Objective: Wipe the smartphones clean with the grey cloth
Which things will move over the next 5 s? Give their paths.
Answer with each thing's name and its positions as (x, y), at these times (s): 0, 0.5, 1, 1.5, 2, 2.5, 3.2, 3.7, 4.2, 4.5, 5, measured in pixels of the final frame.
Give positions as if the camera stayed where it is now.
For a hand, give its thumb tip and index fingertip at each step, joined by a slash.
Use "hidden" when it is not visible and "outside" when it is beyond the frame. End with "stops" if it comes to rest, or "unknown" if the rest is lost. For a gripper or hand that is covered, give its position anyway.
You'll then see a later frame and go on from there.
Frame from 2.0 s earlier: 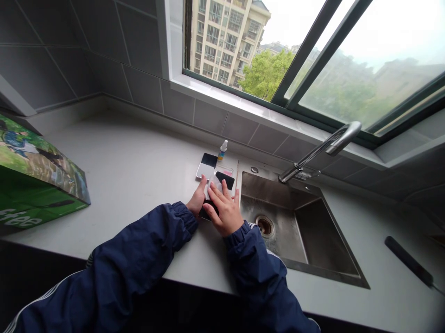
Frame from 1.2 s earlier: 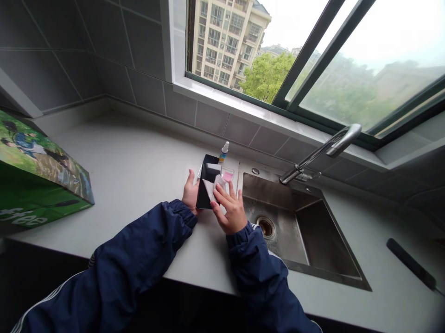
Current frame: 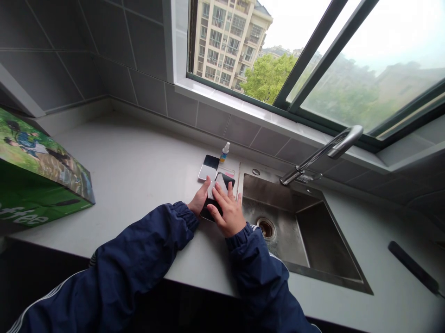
white smartphone: (217, 197) (208, 188) (203, 183) (203, 186) (204, 187) (205, 186) (215, 190) (218, 204) (219, 200) (217, 194) (215, 198)
grey cloth: (218, 186) (203, 200) (210, 189) (200, 200) (202, 197) (207, 192) (216, 185) (236, 182) (221, 182) (216, 187) (235, 181)
left hand: (211, 177)/(230, 180) (194, 170)/(217, 174) (191, 167)/(214, 168) (185, 170)/(212, 171) (186, 170)/(212, 172) (189, 170)/(213, 170) (200, 173)/(224, 174) (217, 183)/(235, 186) (214, 179)/(229, 179) (207, 175)/(227, 178) (209, 176)/(230, 184)
right hand: (210, 206)/(211, 188) (198, 221)/(199, 202) (207, 211)/(206, 194) (197, 222)/(196, 203) (199, 220)/(198, 201) (206, 211)/(206, 195) (211, 205)/(212, 188) (227, 195)/(237, 179) (212, 204)/(214, 186) (213, 204)/(210, 190) (228, 195)/(232, 181)

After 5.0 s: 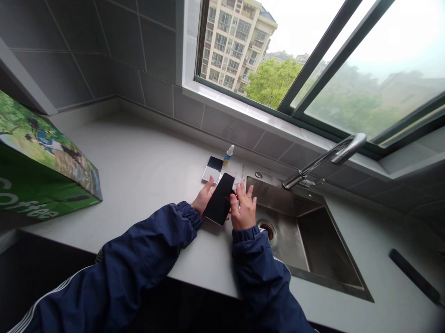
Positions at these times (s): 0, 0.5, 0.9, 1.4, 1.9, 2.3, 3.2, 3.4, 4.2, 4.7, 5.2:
white smartphone: (219, 199) (221, 205) (223, 201) (210, 188) (208, 185) (210, 184) (223, 203) (224, 199) (227, 179) (217, 184) (211, 183)
grey cloth: (238, 183) (237, 184) (223, 188) (206, 200) (213, 193) (221, 188) (237, 179) (230, 178) (230, 208) (220, 217) (230, 206)
left hand: (213, 178)/(233, 186) (217, 181)/(238, 191) (215, 179)/(235, 182) (192, 172)/(218, 175) (193, 173)/(216, 171) (203, 174)/(221, 173) (226, 188)/(238, 186) (223, 184)/(234, 181) (213, 176)/(215, 168) (207, 174)/(226, 174) (202, 173)/(222, 174)
right hand: (232, 197)/(236, 183) (231, 197)/(236, 182) (216, 207)/(217, 189) (205, 219)/(203, 202) (213, 208)/(207, 197) (216, 205)/(218, 189) (227, 199)/(238, 181) (218, 206)/(226, 184) (231, 198)/(232, 191) (223, 199)/(218, 202) (233, 198)/(231, 199)

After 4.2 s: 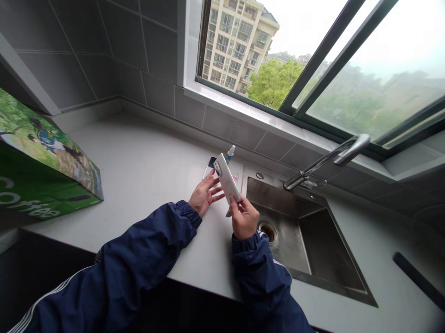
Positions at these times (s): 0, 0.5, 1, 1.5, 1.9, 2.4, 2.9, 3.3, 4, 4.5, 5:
white smartphone: (227, 179) (218, 185) (212, 183) (224, 202) (224, 206) (224, 206) (222, 201) (217, 190) (211, 185) (218, 189) (215, 188)
grey cloth: (231, 209) (221, 218) (230, 207) (243, 186) (243, 184) (239, 183) (224, 188) (216, 192) (207, 198) (222, 191) (213, 196)
left hand: (214, 176)/(216, 169) (207, 174)/(226, 174) (203, 174)/(223, 175) (222, 184)/(241, 201) (227, 190)/(241, 209) (222, 186)/(240, 196) (216, 181)/(234, 186) (203, 175)/(228, 180) (195, 172)/(220, 173) (204, 174)/(227, 177) (200, 174)/(227, 179)
right hand: (232, 199)/(233, 192) (224, 200)/(219, 203) (234, 199)/(232, 200) (245, 194)/(246, 184) (233, 198)/(241, 181) (233, 198)/(236, 181) (220, 205)/(217, 190) (207, 215)/(207, 196) (204, 218)/(207, 195) (210, 209)/(221, 188) (201, 218)/(205, 197)

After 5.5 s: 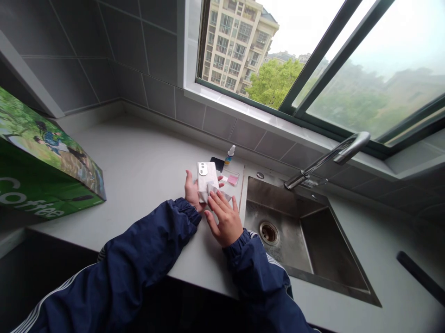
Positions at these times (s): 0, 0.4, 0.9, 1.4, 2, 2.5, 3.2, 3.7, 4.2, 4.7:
white smartphone: (208, 183) (210, 183) (220, 190) (223, 194) (224, 202) (224, 201) (216, 187) (224, 195) (225, 204) (218, 189)
grey cloth: (213, 194) (209, 199) (220, 189) (223, 187) (226, 185) (238, 185) (213, 197) (230, 187) (241, 184) (214, 198)
left hand: (189, 171)/(214, 169) (189, 171)/(219, 173) (206, 177)/(231, 177) (210, 178)/(230, 178) (218, 183)/(230, 176) (217, 181)/(233, 180) (201, 174)/(226, 175) (211, 178)/(231, 178) (220, 184)/(237, 188) (201, 174)/(227, 178)
right hand: (208, 212)/(206, 198) (200, 220)/(198, 201) (204, 212)/(215, 189) (209, 208)/(217, 186) (217, 202)/(224, 182) (229, 197)/(240, 180) (214, 210)/(210, 199) (216, 204)/(227, 185) (229, 197)/(237, 180) (210, 212)/(206, 199)

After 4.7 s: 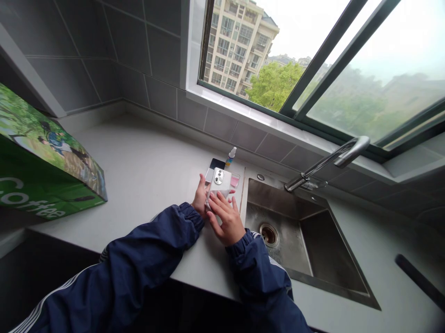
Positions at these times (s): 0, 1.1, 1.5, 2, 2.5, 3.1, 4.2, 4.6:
white smartphone: (219, 191) (224, 193) (213, 186) (213, 187) (218, 190) (216, 188) (224, 197) (227, 207)
grey cloth: (215, 200) (218, 196) (212, 200) (215, 199) (215, 200) (217, 199) (228, 190) (243, 186)
left hand: (203, 176)/(228, 179) (209, 180)/(232, 181) (193, 174)/(221, 175) (195, 174)/(222, 176) (200, 176)/(227, 180) (205, 175)/(227, 179) (217, 183)/(234, 183) (228, 191)/(240, 190)
right hand: (211, 214)/(207, 201) (217, 215)/(215, 191) (210, 217)/(203, 201) (214, 211)/(207, 202) (209, 211)/(205, 204) (217, 210)/(208, 202) (215, 208)/(223, 187) (232, 199)/(242, 181)

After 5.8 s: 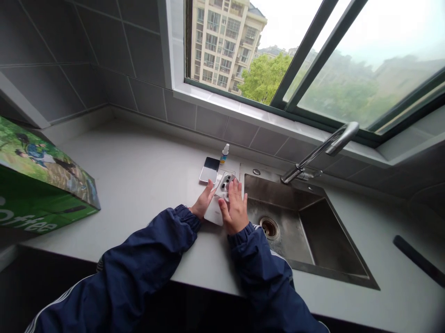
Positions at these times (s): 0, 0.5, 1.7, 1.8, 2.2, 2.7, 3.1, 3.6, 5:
white smartphone: (220, 198) (222, 199) (219, 196) (219, 195) (214, 190) (222, 199) (222, 203) (218, 191) (223, 201)
grey cloth: (229, 189) (233, 188) (227, 191) (232, 187) (220, 190) (233, 179) (231, 180) (210, 203) (230, 181)
left hand: (212, 180)/(231, 182) (216, 184)/(235, 187) (208, 177)/(226, 178) (208, 178)/(226, 178) (202, 175)/(222, 176) (212, 181)/(228, 181) (215, 184)/(231, 184) (201, 178)/(226, 184) (212, 179)/(232, 184)
right hand: (221, 199)/(231, 180) (225, 197)/(233, 179) (214, 204)/(222, 184) (219, 201)/(226, 183) (229, 198)/(226, 190) (224, 199)/(231, 181) (227, 197)/(230, 181) (215, 214)/(208, 209) (231, 200)/(232, 184)

